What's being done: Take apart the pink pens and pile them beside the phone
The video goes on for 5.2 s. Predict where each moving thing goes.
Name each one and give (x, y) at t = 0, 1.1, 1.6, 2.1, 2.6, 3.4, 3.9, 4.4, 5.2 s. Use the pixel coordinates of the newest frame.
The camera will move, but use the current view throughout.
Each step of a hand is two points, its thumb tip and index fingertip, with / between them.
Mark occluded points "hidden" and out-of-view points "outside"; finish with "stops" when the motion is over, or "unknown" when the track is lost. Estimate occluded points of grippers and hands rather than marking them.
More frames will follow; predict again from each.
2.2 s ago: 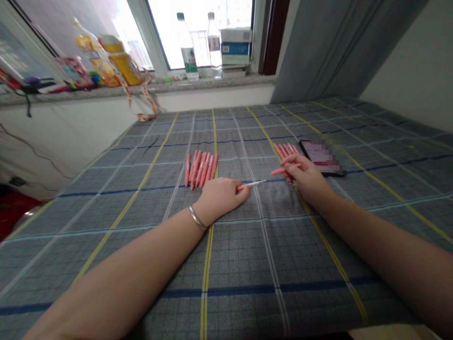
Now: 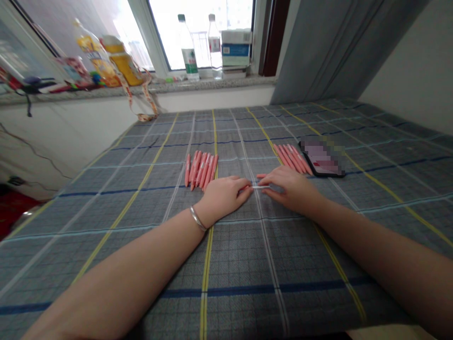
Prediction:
pink pen top with clip: (243, 190) (243, 180) (258, 193) (259, 191) (260, 189) (260, 187) (265, 187) (262, 190) (254, 190)
thin white pen refill: (260, 187) (261, 182) (261, 183) (261, 183) (261, 183) (261, 183) (261, 183) (266, 183) (265, 178)
left hand: (253, 190)/(249, 189) (244, 184)/(245, 177) (258, 196)/(258, 192) (246, 184)/(248, 183) (246, 184)/(248, 185) (246, 185)/(248, 185) (255, 198)/(267, 189) (255, 195)/(261, 193) (250, 193)/(247, 191)
right hand: (264, 191)/(259, 187) (276, 181)/(273, 179) (263, 196)/(264, 192) (272, 191)/(270, 190) (273, 189)/(274, 191) (277, 185)/(276, 184) (278, 182)/(278, 183) stops

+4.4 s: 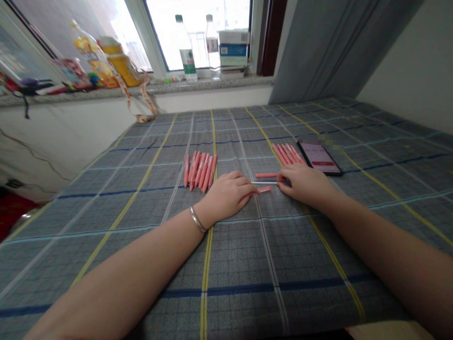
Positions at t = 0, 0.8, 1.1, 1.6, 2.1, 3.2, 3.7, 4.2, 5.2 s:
pink pen top with clip: (260, 190) (253, 190) (251, 186) (246, 184) (247, 186) (245, 187) (245, 182) hidden hidden
thin white pen refill: (264, 182) (263, 178) (264, 173) (263, 174) (261, 179) (262, 180) (262, 179) (260, 187) (259, 191)
left hand: (254, 194)/(260, 193) (249, 192)/(245, 191) (246, 190)/(244, 189) (243, 188)/(241, 188) (250, 187)/(243, 188) (250, 188)/(238, 192) (248, 184)/(243, 184) (253, 193)/(253, 187) (255, 196)/(253, 190)
right hand: (280, 182)/(282, 184) (279, 181)/(279, 182) (278, 179)/(278, 178) (277, 180)/(276, 179) (278, 182)/(276, 183) (279, 179)/(278, 179) (279, 180)/(278, 180) (271, 186)/(267, 187) (267, 191)/(268, 195)

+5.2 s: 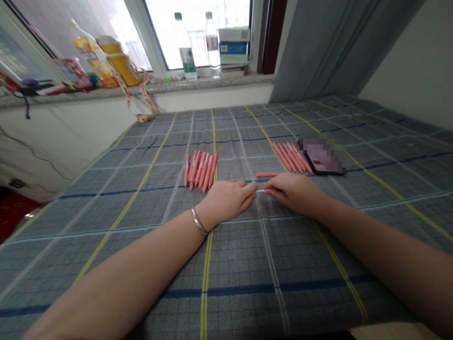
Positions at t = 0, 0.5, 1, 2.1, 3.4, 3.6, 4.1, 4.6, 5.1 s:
left hand: (256, 196)/(254, 190) (253, 194)/(247, 194) (249, 191)/(242, 193) stops
right hand: (268, 191)/(269, 195) (266, 192)/(264, 190) (269, 186)/(259, 176) (273, 183)/(275, 186) (269, 185)/(264, 186) stops

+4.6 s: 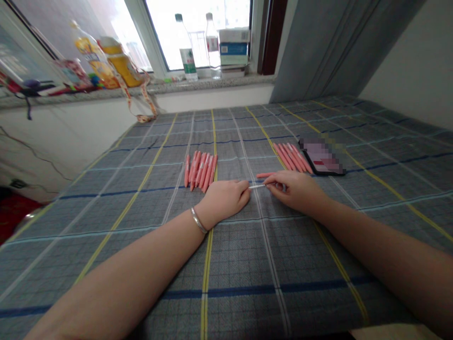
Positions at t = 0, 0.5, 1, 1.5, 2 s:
right hand: (271, 187)/(265, 187) (268, 188)/(262, 188) (266, 190)/(264, 188) (265, 195)/(261, 192) (264, 202)/(258, 198)

